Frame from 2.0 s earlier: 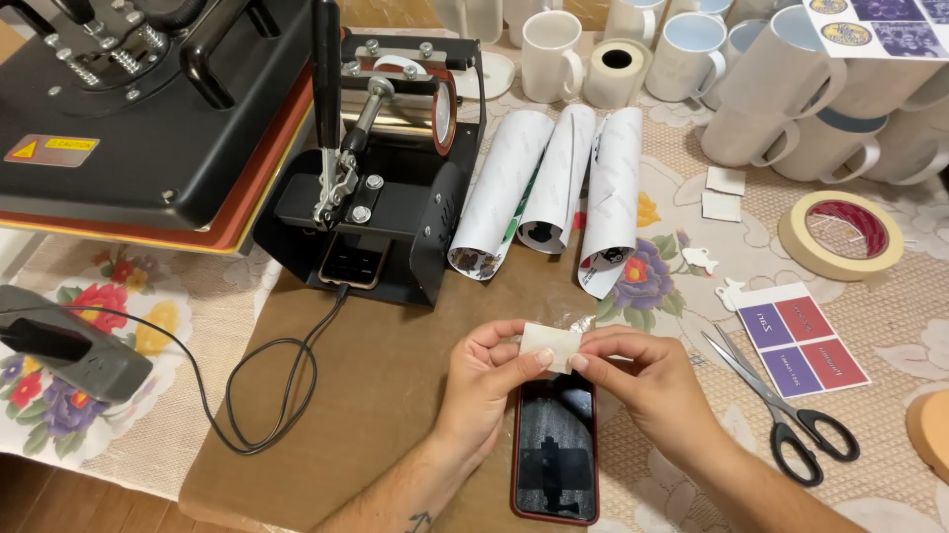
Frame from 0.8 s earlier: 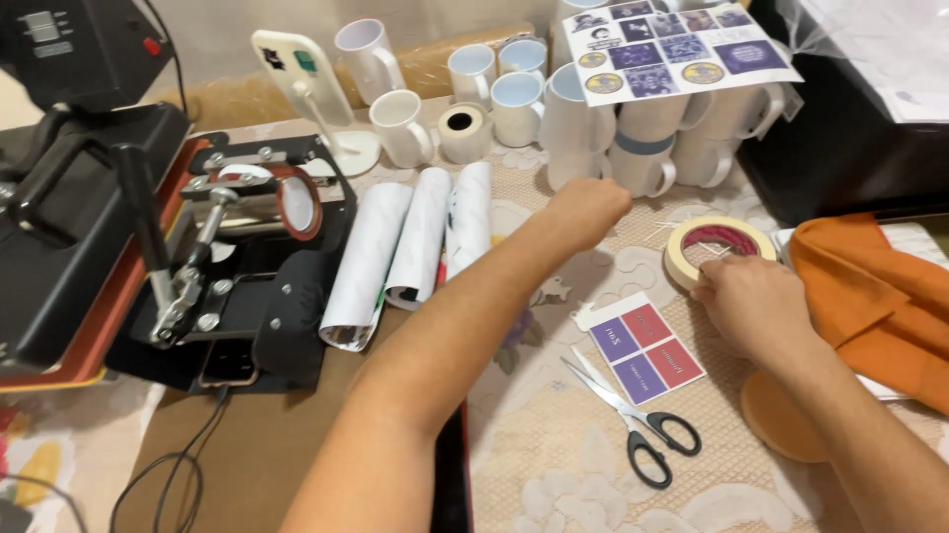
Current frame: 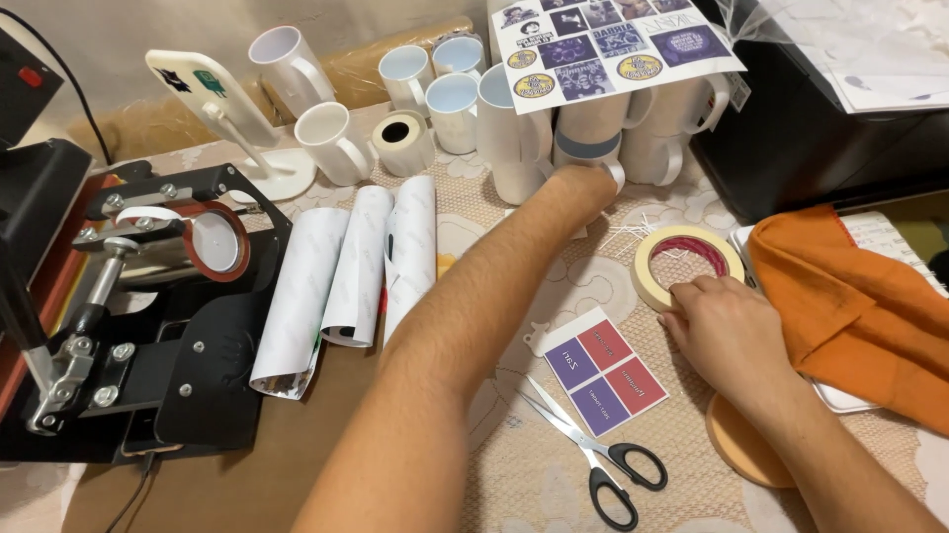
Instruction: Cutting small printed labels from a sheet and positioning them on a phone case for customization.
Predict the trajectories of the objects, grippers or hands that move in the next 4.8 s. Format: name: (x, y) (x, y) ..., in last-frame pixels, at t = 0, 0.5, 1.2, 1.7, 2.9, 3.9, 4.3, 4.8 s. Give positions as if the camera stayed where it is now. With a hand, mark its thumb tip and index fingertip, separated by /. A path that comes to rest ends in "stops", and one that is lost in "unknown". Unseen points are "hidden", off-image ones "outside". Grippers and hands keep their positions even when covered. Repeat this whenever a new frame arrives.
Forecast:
printed label sheet: (601, 373) (601, 373) (601, 373) (601, 373) (480, 506) (381, 437) (377, 450) (390, 455)
black-handled scissors: (593, 450) (593, 450) (593, 450) (593, 450) (593, 450) (593, 450) (593, 450) (622, 447)
left hand: (586, 208)/(594, 203) (444, 317)/(445, 330) (327, 512)/(324, 509) (326, 517)/(326, 510) outside/(400, 428) (345, 460)/(369, 439) (344, 479)/(366, 451) (357, 486)/(377, 462)
right hand: (668, 319)/(685, 313) (607, 286)/(612, 281) (563, 233)/(584, 239) (594, 334)/(602, 329) (497, 501)/(489, 480) (666, 337)/(664, 296) (653, 328)/(656, 306) (651, 494)/(629, 431)

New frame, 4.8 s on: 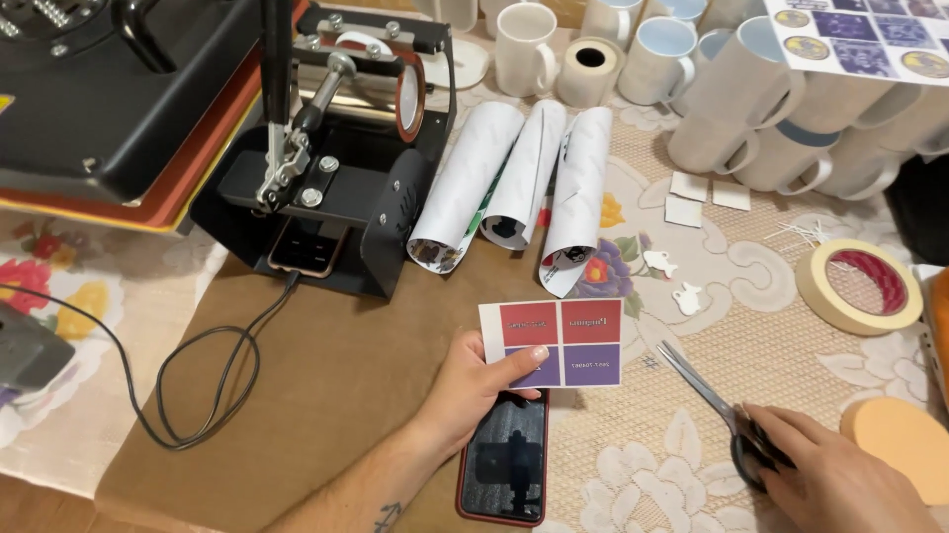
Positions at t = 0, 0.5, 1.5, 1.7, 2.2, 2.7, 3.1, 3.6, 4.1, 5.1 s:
printed label sheet: (552, 343) (559, 351) (586, 366) (583, 367) (588, 374) stops
black-handled scissors: (734, 419) (755, 437) (599, 442) (597, 451) (593, 457) (592, 460) (591, 460) (597, 450) (598, 451) (597, 443)
left hand: (543, 353)/(551, 342) (547, 360)/(555, 341) (571, 377)/(580, 360) (567, 379)/(574, 357) (567, 386)/(571, 359) (568, 390)/(571, 363) stops
right hand: (758, 465)/(747, 408) (747, 477)/(751, 421) (560, 478)/(580, 467) (557, 488)/(580, 465) (550, 499)/(576, 470) (548, 497)/(579, 478) (548, 497)/(577, 477) (556, 495)/(582, 484) (550, 496)/(590, 488) (548, 485)/(587, 488)

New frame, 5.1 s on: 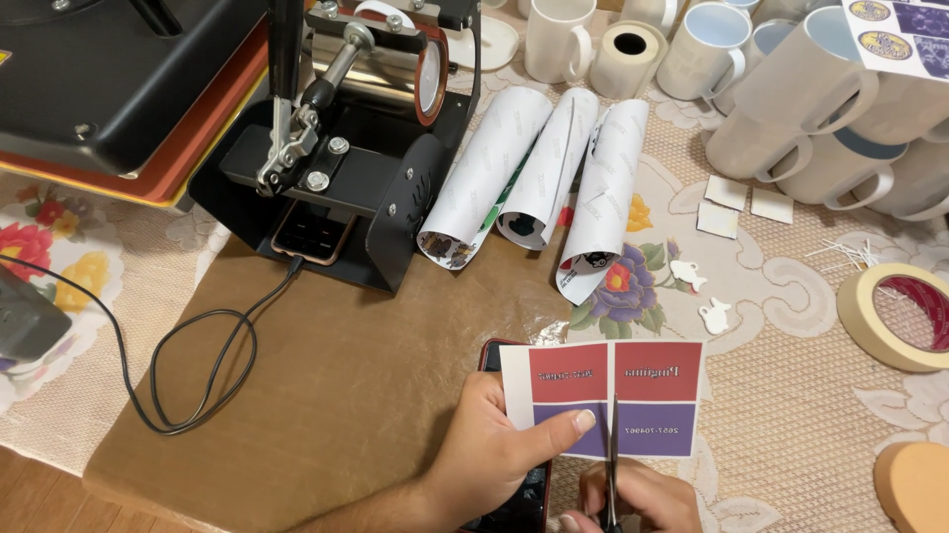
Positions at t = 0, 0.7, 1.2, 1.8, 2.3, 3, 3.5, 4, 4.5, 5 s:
printed label sheet: (602, 400) (601, 398) (618, 420) (621, 424) (622, 423) (605, 419) (644, 430) (636, 425) (619, 419) (620, 399)
black-handled scissors: (611, 477) (612, 474) (620, 469) (623, 469) (624, 466) (648, 461) (674, 483) (726, 487) (731, 404) (734, 427)
left hand: (587, 418)/(596, 386) (585, 419)/(593, 392) (608, 441)/(607, 449) (608, 441)/(605, 447) (609, 445)/(609, 435) (616, 450)/(593, 368) (615, 455)/(587, 340) (605, 447)/(587, 349) (580, 428)/(577, 328) (615, 443)/(620, 405)
right hand: (553, 512)/(595, 519) (554, 503)/(598, 522) (564, 502)/(595, 509) (570, 499)/(597, 506) (574, 495)/(592, 494) (601, 489)/(620, 500) (627, 505)/(645, 520) (668, 505)/(680, 512) (666, 426)/(700, 422) (668, 431)/(707, 441)

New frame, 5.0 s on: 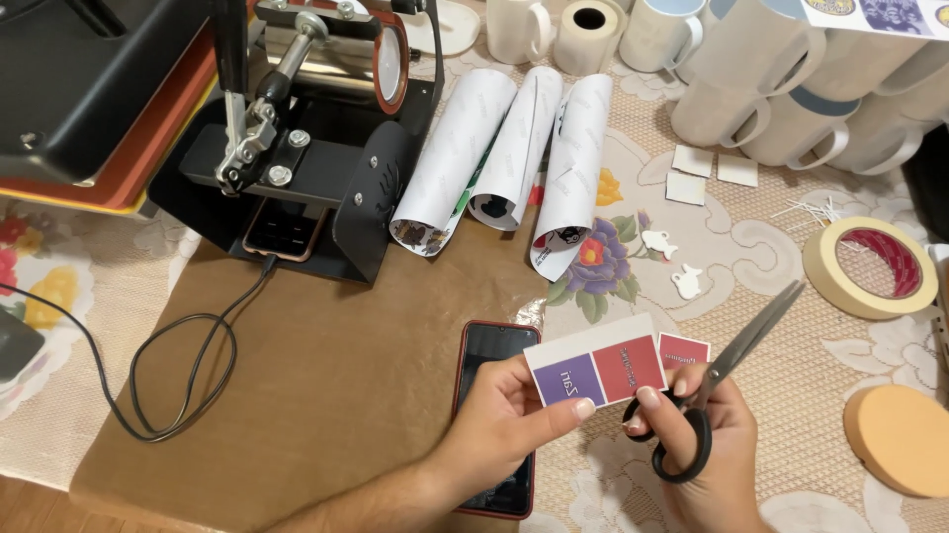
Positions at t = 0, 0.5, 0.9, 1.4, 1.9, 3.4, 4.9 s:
printed label sheet: (596, 367) (582, 376) (591, 382) (555, 344) (578, 384) (579, 388) (562, 377)
black-handled scissors: (707, 385) (785, 311) (723, 329) (614, 459) (606, 455) (598, 447) (605, 436)
red and purple two-label strip: (684, 355) (684, 355) (685, 393) (676, 389) stops
left hand: (591, 408)/(595, 372) (573, 388)/(567, 394) (585, 401)/(578, 392) (545, 365)/(552, 351) (564, 401)/(563, 384) (567, 405)/(550, 406) (550, 389)/(535, 335)
right hand: (646, 395)/(683, 401) (727, 342)/(751, 329) (686, 363)/(713, 361) (599, 527)/(604, 488) (557, 508)/(593, 487) (559, 509)/(598, 496) (581, 492)/(604, 488)

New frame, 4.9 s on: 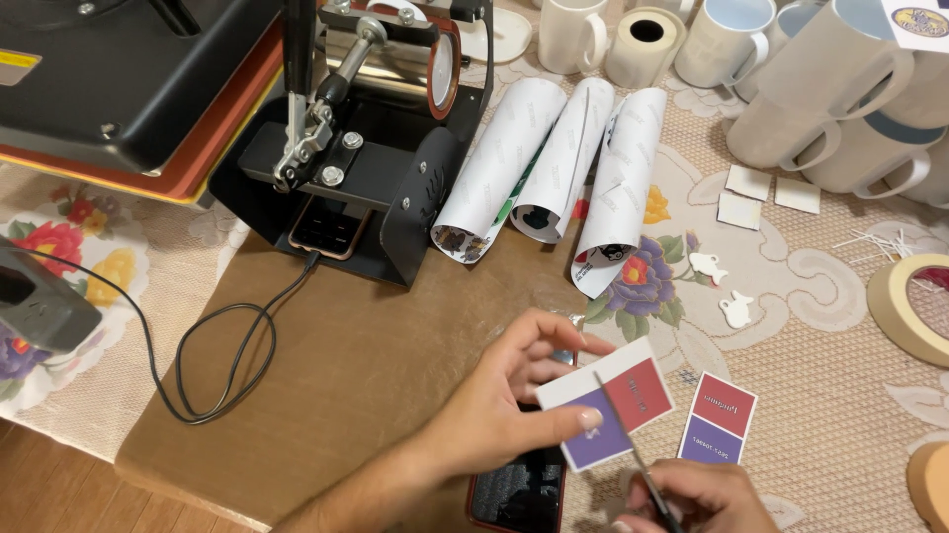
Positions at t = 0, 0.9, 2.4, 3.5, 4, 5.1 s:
printed label sheet: (605, 403) (598, 461) (669, 397) (657, 438) (630, 419) (636, 437)
black-handled scissors: (638, 463) (625, 496) (774, 396) (765, 429) (686, 494) (687, 501)
left hand: (592, 414)/(578, 355) (576, 461)/(609, 426) (643, 398)/(639, 327) (673, 446)/(661, 447) (652, 419)/(631, 425) (657, 437)/(627, 448)
right hand: (609, 519)/(633, 518) outside (717, 426)/(731, 415) (695, 445)/(722, 440) outside outside

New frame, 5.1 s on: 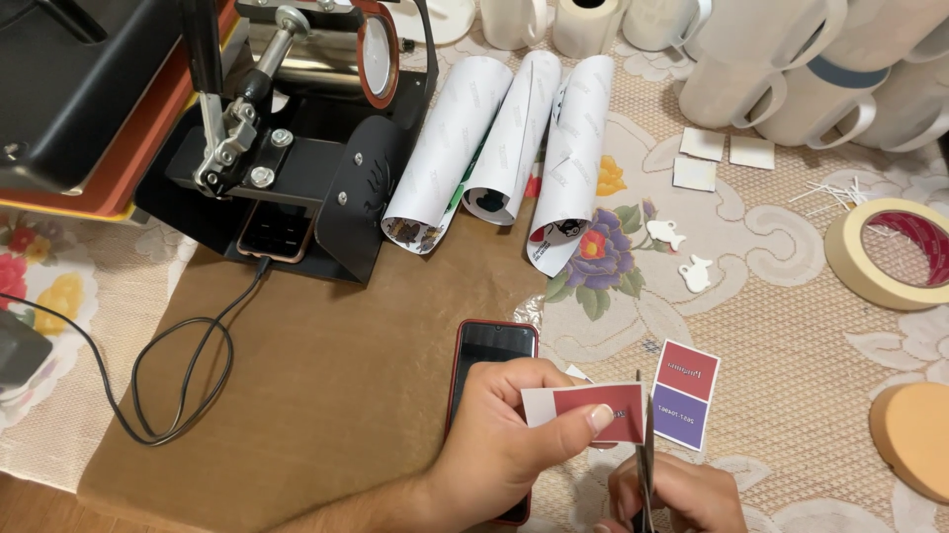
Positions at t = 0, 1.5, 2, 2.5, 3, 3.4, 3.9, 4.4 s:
printed label sheet: (584, 413) (583, 413) (583, 411) (584, 402) (607, 422) (617, 425) (611, 403) (590, 384)
black-handled scissors: (645, 471) (643, 464) (643, 461) (668, 458) (726, 423) (733, 425) (728, 416) (671, 442)
left hand: (604, 411)/(576, 424) (602, 411)/(575, 424) (602, 410)/(574, 423) (603, 403)/(582, 417) (628, 427)/(624, 418) (626, 429)/(620, 419) (622, 415)/(619, 404) (598, 393)/(595, 394)
right hand: (584, 521)/(639, 521) (584, 505)/(636, 522) (586, 508)/(635, 521) (600, 496)/(644, 510) (654, 438)/(694, 454) (657, 433)/(697, 449) (657, 426)/(694, 433) (618, 497)/(647, 478)

